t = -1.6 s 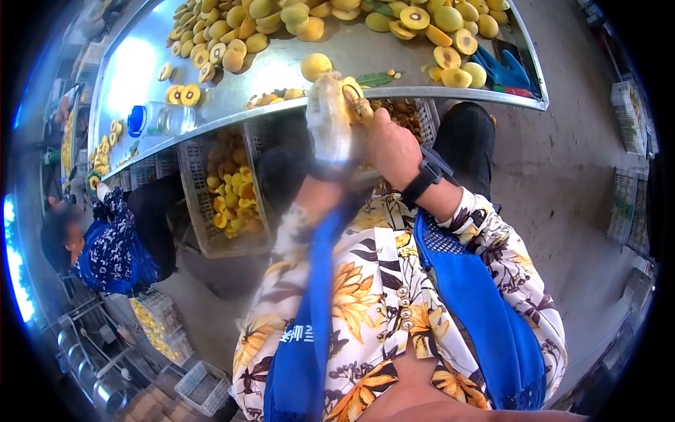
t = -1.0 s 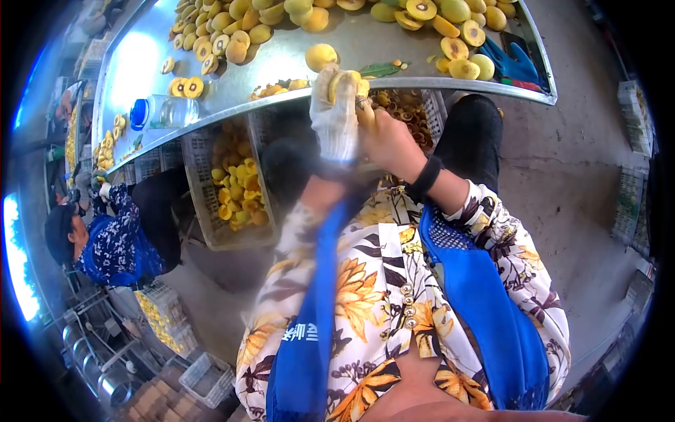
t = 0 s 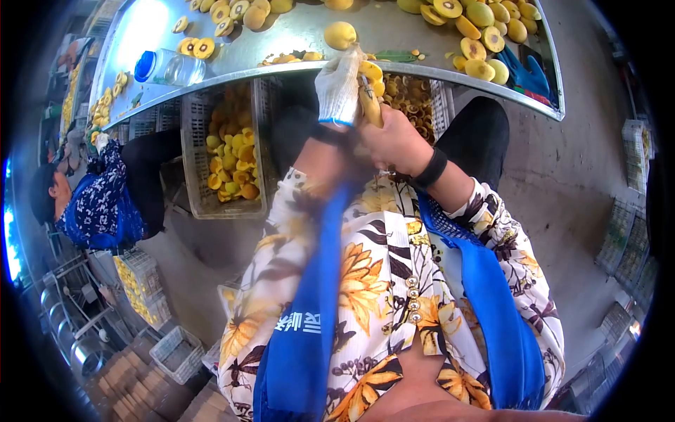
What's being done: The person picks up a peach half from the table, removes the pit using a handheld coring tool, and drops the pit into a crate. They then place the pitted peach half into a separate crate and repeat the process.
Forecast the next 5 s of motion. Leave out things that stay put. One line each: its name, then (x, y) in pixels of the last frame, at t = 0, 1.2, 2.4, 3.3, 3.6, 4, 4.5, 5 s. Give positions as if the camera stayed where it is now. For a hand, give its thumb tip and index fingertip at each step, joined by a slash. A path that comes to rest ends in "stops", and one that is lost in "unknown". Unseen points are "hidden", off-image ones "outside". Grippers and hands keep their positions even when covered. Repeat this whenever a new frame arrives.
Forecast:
wooden-handled coring tool: (369, 103) (357, 114) (419, 89) (377, 107) (377, 114) (374, 113) (372, 125) (367, 117)
yellow peach half: (370, 79) (359, 91) hidden hidden hidden hidden hidden hidden
yellow peach half: (340, 36) (340, 36) (347, 50) (358, 93) (364, 98) (360, 98) (359, 115) (359, 96)
left hand: (353, 49)/(367, 59) (346, 65)/(357, 61) (346, 23)/(357, 37) (337, 75)/(351, 68) (345, 76)/(360, 79) (340, 76)/(358, 79) (354, 82)/(369, 93) (338, 68)/(361, 79)
right hand: (364, 129)/(365, 129) (353, 133)/(355, 129) (400, 106)/(408, 90) (374, 125)/(389, 118) (380, 133)/(390, 126) (376, 134)/(385, 126) (374, 141)/(367, 116) (366, 134)/(370, 134)

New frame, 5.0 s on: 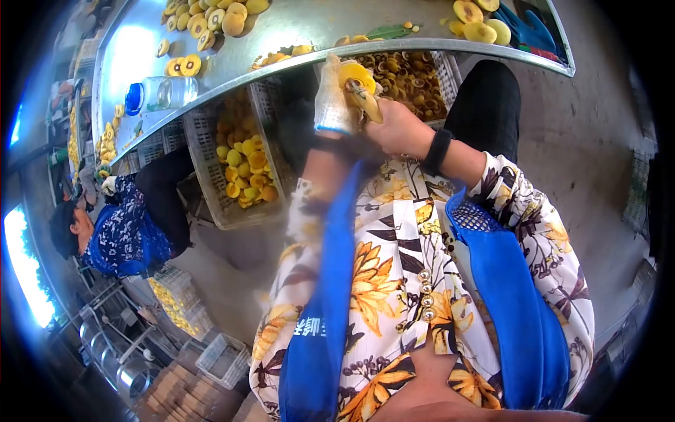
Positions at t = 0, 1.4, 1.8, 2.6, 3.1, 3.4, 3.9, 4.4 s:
wooden-handled coring tool: (367, 102) (378, 88) (349, 77) (371, 61) (377, 55) (368, 73) (360, 65) (343, 92)
yellow peach half: (355, 81) (328, 87) (330, 93) (351, 87) (368, 78) (359, 89) (343, 88) (323, 96)
left hand: (326, 57)/(353, 64) (297, 76)/(328, 71) (293, 70)/(331, 64) (321, 67)/(343, 69) (351, 66)/(358, 54) (343, 82)/(353, 71) (330, 80)/(328, 70) (299, 94)/(316, 85)
right hand: (369, 121)/(373, 119) (373, 107)/(383, 100) (344, 97)/(345, 79) (360, 90)/(368, 90) (374, 82)/(383, 67) (372, 84)/(378, 76) (354, 85)/(365, 70) (361, 108)/(372, 98)

